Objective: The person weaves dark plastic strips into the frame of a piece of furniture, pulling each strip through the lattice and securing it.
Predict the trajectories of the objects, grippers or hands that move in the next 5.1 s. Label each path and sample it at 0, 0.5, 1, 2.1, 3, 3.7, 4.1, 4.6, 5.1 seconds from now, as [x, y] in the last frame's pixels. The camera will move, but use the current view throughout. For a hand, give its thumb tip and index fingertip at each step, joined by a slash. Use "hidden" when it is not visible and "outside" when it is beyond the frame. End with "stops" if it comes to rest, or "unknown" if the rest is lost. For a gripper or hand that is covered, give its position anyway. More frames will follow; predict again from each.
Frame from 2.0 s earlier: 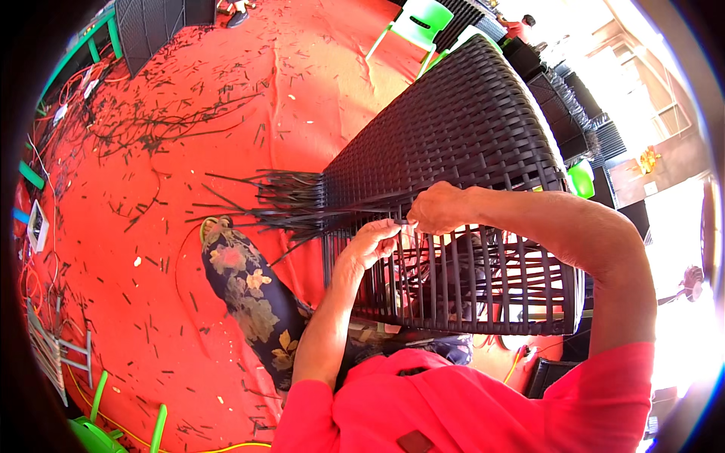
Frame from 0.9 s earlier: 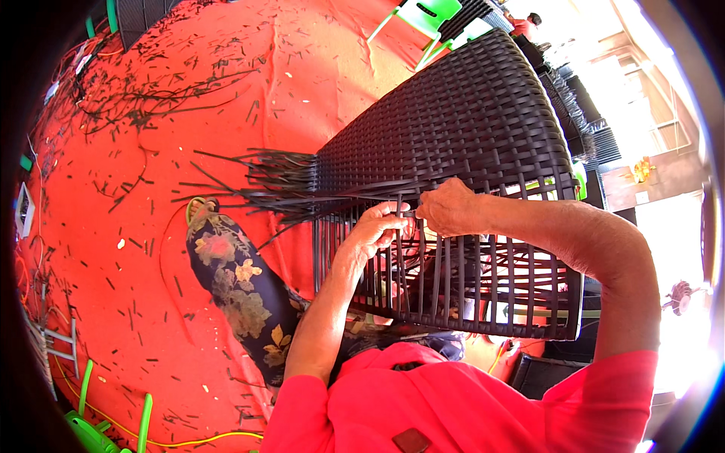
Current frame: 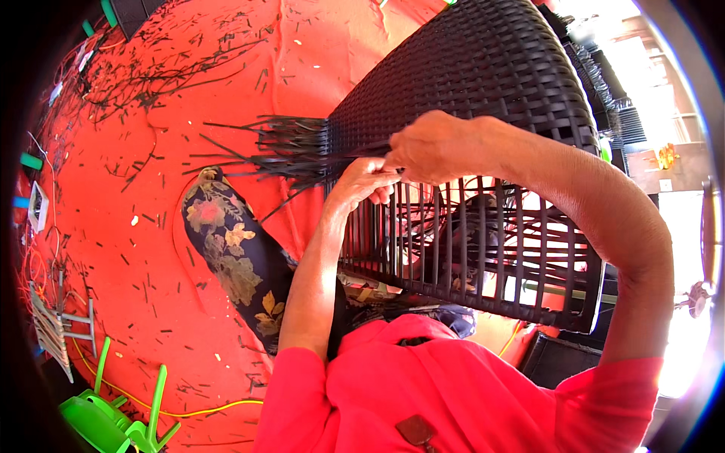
dark woven wicker furniture frame: [476, 164] [476, 164] [478, 114] [464, 111] [458, 90] [469, 88] [489, 99] [491, 110] [492, 105]
dark plastic weaving strip: [397, 171] [340, 169] [234, 161] [359, 100] [543, 131] [544, 132] [563, 136] [568, 116] [568, 114]
left hand: [396, 174]/[393, 181] [339, 168]/[336, 174] [137, 170]/[128, 174] [315, 162]/[313, 161] [520, 88]/[526, 76] [549, 90]/[557, 82] [565, 142]/[575, 131] [575, 135]/[575, 125] [563, 119]/[567, 106]
right hand: [408, 178]/[401, 166] [576, 191]/[575, 153] [567, 187]/[566, 146] [541, 161]/[538, 144] [552, 132]/[542, 123] [542, 135]/[549, 129] [557, 129]/[559, 129] [553, 134]/[547, 120] [566, 128]/[569, 119]

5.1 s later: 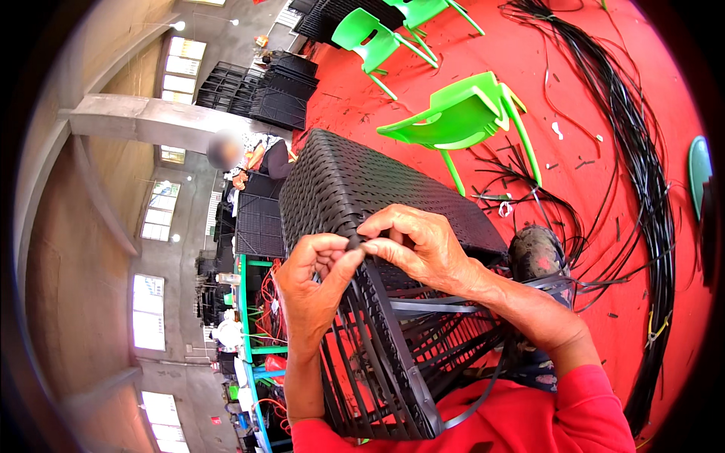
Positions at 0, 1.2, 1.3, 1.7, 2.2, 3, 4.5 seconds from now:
dark woven wicker furniture frame: [368, 272] [344, 282] [344, 281] [346, 279] [354, 278] [364, 267] [348, 286]
dark plastic weaving strip: [355, 242] [360, 261] [365, 265] [359, 265] [350, 275] [357, 262] [344, 266]
left hand: [356, 257]/[345, 243] [346, 277]/[345, 273] [346, 280]/[347, 278] [360, 286]/[349, 287] [335, 277]/[338, 293] [342, 263]/[339, 280] [325, 259]/[317, 274]
right hand: [373, 249]/[368, 232] [386, 250]/[382, 240] [377, 257]/[376, 248] [356, 262]/[349, 247] [391, 265]/[389, 257] [377, 237]/[385, 246] [358, 227]/[371, 258]

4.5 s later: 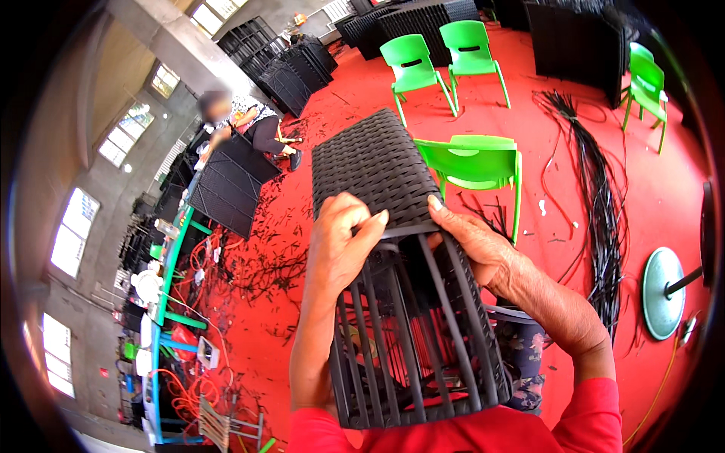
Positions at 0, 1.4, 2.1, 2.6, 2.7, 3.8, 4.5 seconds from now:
dark woven wicker furniture frame: [394, 255] [438, 249] [440, 249] [407, 237] [402, 236] [398, 247] [396, 238]
dark plastic weaving strip: [402, 232] [435, 285] [432, 295] [466, 261] [461, 261] [393, 232] [395, 243]
left hand: [384, 219]/[365, 232] [413, 312]/[408, 298] [417, 312]/[410, 307] [403, 310]/[398, 305] [408, 310]/[402, 304] [361, 232]/[357, 220] [351, 241]/[355, 232]
right hand: [436, 199]/[428, 235] [490, 170]/[481, 184] [487, 168]/[478, 183] [454, 182]/[453, 208] [451, 182]/[450, 207] [441, 186]/[425, 216] [458, 187]/[429, 211]

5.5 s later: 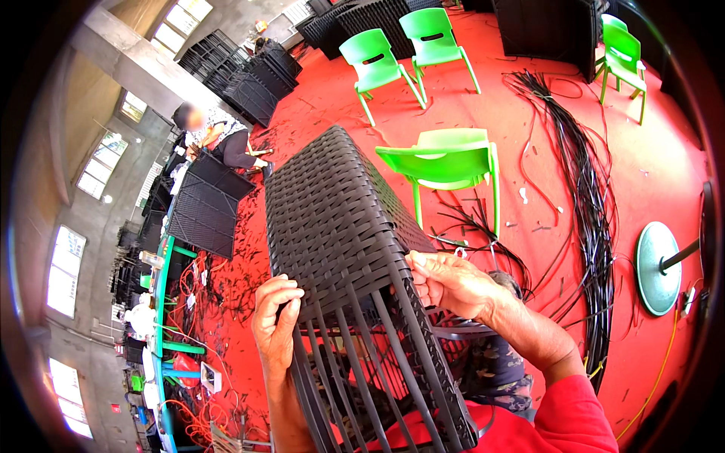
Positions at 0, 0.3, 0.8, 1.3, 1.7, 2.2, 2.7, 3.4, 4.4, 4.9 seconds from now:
dark woven wicker furniture frame: [353, 283] [352, 288] [354, 288] [359, 287] [358, 289] [362, 293] [365, 300] [372, 304] [368, 299] [368, 299]
dark plastic weaving strip: hidden hidden hidden [409, 274] [408, 262] [418, 254] [437, 242] [452, 222] [539, 155] [521, 249]
left hand: [297, 302]/[300, 294] [307, 307]/[303, 297] [357, 299]/[359, 290] [374, 294]/[382, 293] [390, 288]/[394, 271] [403, 278]/[405, 251] [466, 199]/[463, 209] [492, 78]/[496, 88] [440, 248]/[433, 263] [475, 294]/[477, 264]
right hand: [419, 255]/[401, 269] [420, 275]/[413, 267] [417, 282]/[414, 268] [426, 282]/[420, 263] [429, 264]/[428, 257] [442, 237]/[434, 246] [420, 276]/[423, 264] [404, 264]/[401, 263] [647, 100]/[640, 83] [601, 168]/[583, 151]

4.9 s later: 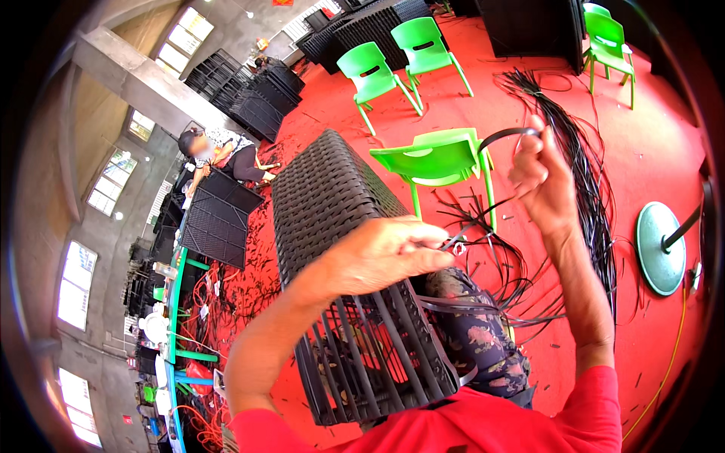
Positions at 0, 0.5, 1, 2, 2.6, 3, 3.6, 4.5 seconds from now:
dark plastic weaving strip: [481, 212] [389, 187] [339, 224] [374, 228] [334, 269] [346, 265] [345, 267] [321, 280]
left hand: [435, 248]/[441, 228] [271, 175]/[309, 169] [368, 221]/[379, 213] [367, 272]/[365, 253] [322, 270]/[327, 272] [345, 286]/[341, 270] [331, 277]/[331, 271] [327, 295]/[324, 282]
right hand: [557, 133]/[536, 120] [519, 188]/[495, 186] [417, 216]/[409, 195] [389, 234]/[407, 229] [345, 261]/[354, 249] [356, 263]/[376, 255] [351, 263]/[367, 254] [326, 278]/[348, 269]

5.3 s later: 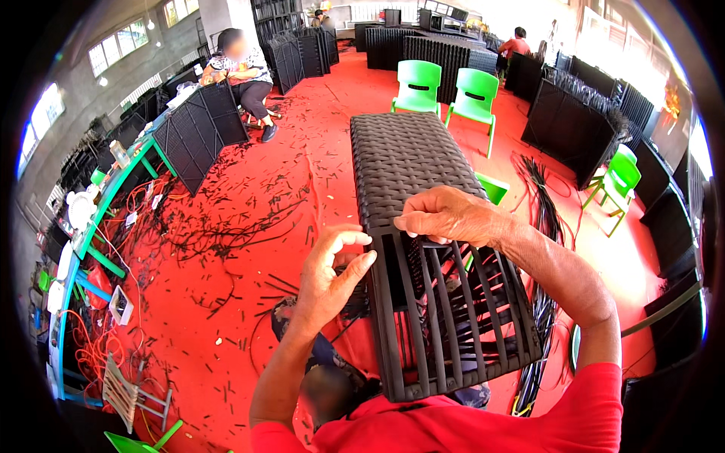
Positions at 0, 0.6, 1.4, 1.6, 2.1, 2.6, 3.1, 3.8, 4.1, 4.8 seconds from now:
dark plastic weaving strip: [387, 230] [394, 235] [373, 232] [366, 233] [337, 242] [361, 234] [375, 256] [361, 264] [371, 272] [377, 271]
left hand: [372, 256]/[366, 239] [369, 255]/[366, 236] [358, 227]/[359, 227] [354, 219]/[354, 235] [319, 237]/[324, 247] [377, 270]/[400, 251] [377, 261]/[401, 251] [369, 268]/[376, 278] [364, 274]/[368, 281] [377, 278]/[401, 268]
right hand: [402, 224]/[417, 241] [411, 226]/[427, 239] [387, 240]/[411, 232] [391, 234]/[411, 226] [347, 237]/[355, 236] [364, 219]/[385, 222] [371, 245]/[392, 233] [332, 225]/[344, 216] [375, 264]/[379, 257] [373, 261]/[381, 256]

